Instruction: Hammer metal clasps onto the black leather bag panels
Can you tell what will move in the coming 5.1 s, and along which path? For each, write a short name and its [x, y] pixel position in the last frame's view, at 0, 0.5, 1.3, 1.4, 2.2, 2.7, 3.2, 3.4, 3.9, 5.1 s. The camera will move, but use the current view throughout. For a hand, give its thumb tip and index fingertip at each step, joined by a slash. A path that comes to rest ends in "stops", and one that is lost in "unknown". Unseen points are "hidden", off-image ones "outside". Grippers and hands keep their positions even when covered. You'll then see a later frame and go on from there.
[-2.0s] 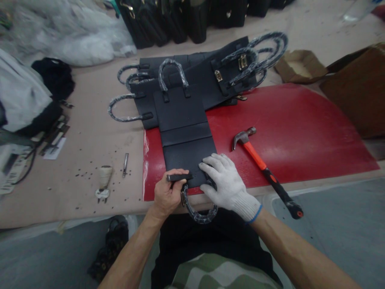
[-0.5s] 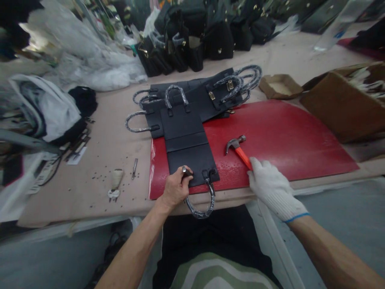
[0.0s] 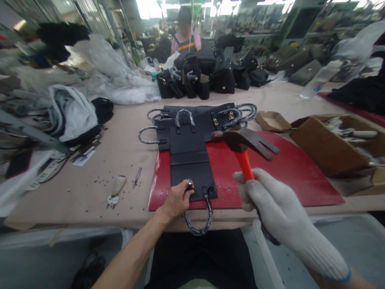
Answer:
claw hammer with orange and black handle: [247, 173] [246, 180] [244, 187] [254, 200] [253, 196] [253, 196] [253, 196] [253, 196] [253, 196] [248, 190]
flat dark metal slot punch: [190, 185] [191, 185] [189, 188] [189, 188] [175, 185] [184, 187] [176, 188] [175, 194] [181, 192] [190, 192]
left hand: [190, 190]/[193, 187] [190, 191]/[194, 188] [191, 191]/[193, 188] [191, 192]/[194, 188] [184, 187]/[184, 184] [190, 187]/[191, 185] [182, 189]/[182, 186] [182, 194]/[182, 191] [187, 194]/[188, 191] [192, 195]/[196, 193]

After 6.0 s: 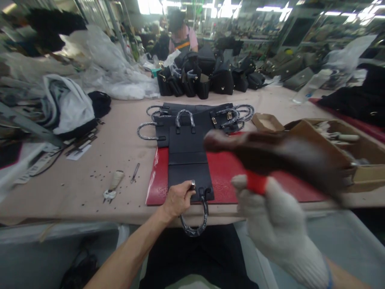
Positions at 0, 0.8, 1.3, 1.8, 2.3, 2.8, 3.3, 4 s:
claw hammer with orange and black handle: [257, 181] [235, 181] [239, 186] stops
flat dark metal slot punch: [192, 185] [193, 187] [167, 169] [137, 178] [140, 183] stops
thin round silver hole punch: [135, 173] [135, 173] [135, 173] [135, 173] [136, 172] [166, 178] [183, 183] [185, 184]
left hand: [191, 191]/[195, 189] [192, 191]/[195, 189] [172, 171]/[171, 171] [136, 185]/[136, 187] [140, 167]/[136, 170] [163, 168]/[159, 169] [186, 183]/[186, 183] [187, 185]/[188, 186]
right hand: [234, 192]/[228, 189] [235, 181]/[236, 180] [197, 202]/[195, 181] stops

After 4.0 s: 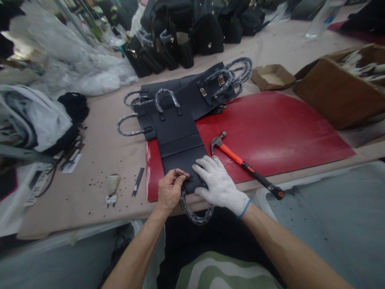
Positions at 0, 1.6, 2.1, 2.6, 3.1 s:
claw hammer with orange and black handle: [244, 164] [290, 165] [238, 177] [247, 161] [247, 161]
thin round silver hole punch: [181, 174] [190, 175] [190, 178] [188, 178] [148, 157]
left hand: [183, 174]/[185, 175] [189, 178]/[194, 178] [190, 179]/[194, 178] [190, 180]/[194, 178] [149, 156]/[153, 159]
right hand: [199, 188]/[193, 167] [244, 193]/[241, 190] [242, 185]/[246, 189] [211, 176]/[209, 164] [201, 186]/[197, 169]

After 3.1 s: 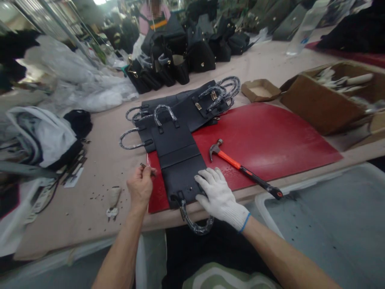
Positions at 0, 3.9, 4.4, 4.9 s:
claw hammer with orange and black handle: [241, 168] [255, 166] [251, 162] [251, 162]
thin round silver hole punch: [148, 169] [138, 168] stops
black leather bag panel with metal clasp: hidden hidden [138, 212] [165, 162]
right hand: [200, 195]/[195, 179] [234, 156]/[231, 147] [210, 184]/[204, 187] [203, 212]/[204, 214]

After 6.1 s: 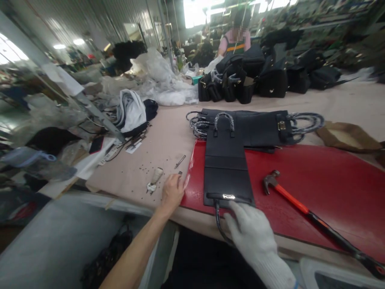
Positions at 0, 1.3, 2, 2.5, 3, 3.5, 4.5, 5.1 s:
thick punch wrapped in white tape: [155, 180] [158, 174] [161, 173] [185, 193] [192, 197] [193, 197] [195, 197] [200, 192]
left hand: [181, 180]/[183, 177] [168, 177]/[167, 175] [172, 173]/[168, 175] [197, 192]/[195, 187] [204, 196]/[204, 190] [205, 197]/[205, 191] [206, 196]/[207, 191] [207, 195]/[210, 190]
right hand: [229, 212]/[229, 204] [231, 197]/[231, 188] [231, 199]/[229, 188] [230, 199]/[230, 189] [231, 198]/[230, 189] [231, 198]/[231, 189] [231, 198]/[231, 189] [241, 197]/[240, 187]

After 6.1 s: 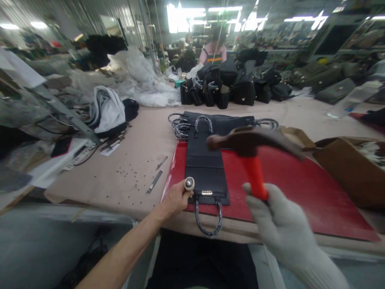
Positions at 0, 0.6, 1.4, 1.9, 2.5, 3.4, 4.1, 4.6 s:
claw hammer with orange and black handle: [257, 178] [237, 204] [264, 201] stops
thick punch wrapped in white tape: [189, 185] [189, 186] [183, 195] [172, 178] [211, 192] [212, 193] [215, 193] [218, 190]
left hand: [191, 191]/[194, 190] [190, 192]/[193, 191] [187, 195]/[189, 190] [182, 182]/[182, 180] [220, 195]/[218, 191] [221, 194]/[219, 192] [222, 195]/[222, 191] [222, 194]/[225, 190]
right hand: [246, 197]/[245, 196] [241, 208]/[244, 213] [225, 204]/[224, 190] [225, 205]/[224, 188] [226, 205]/[224, 188] [227, 204]/[228, 186] [232, 204]/[240, 187] [265, 205]/[263, 198]

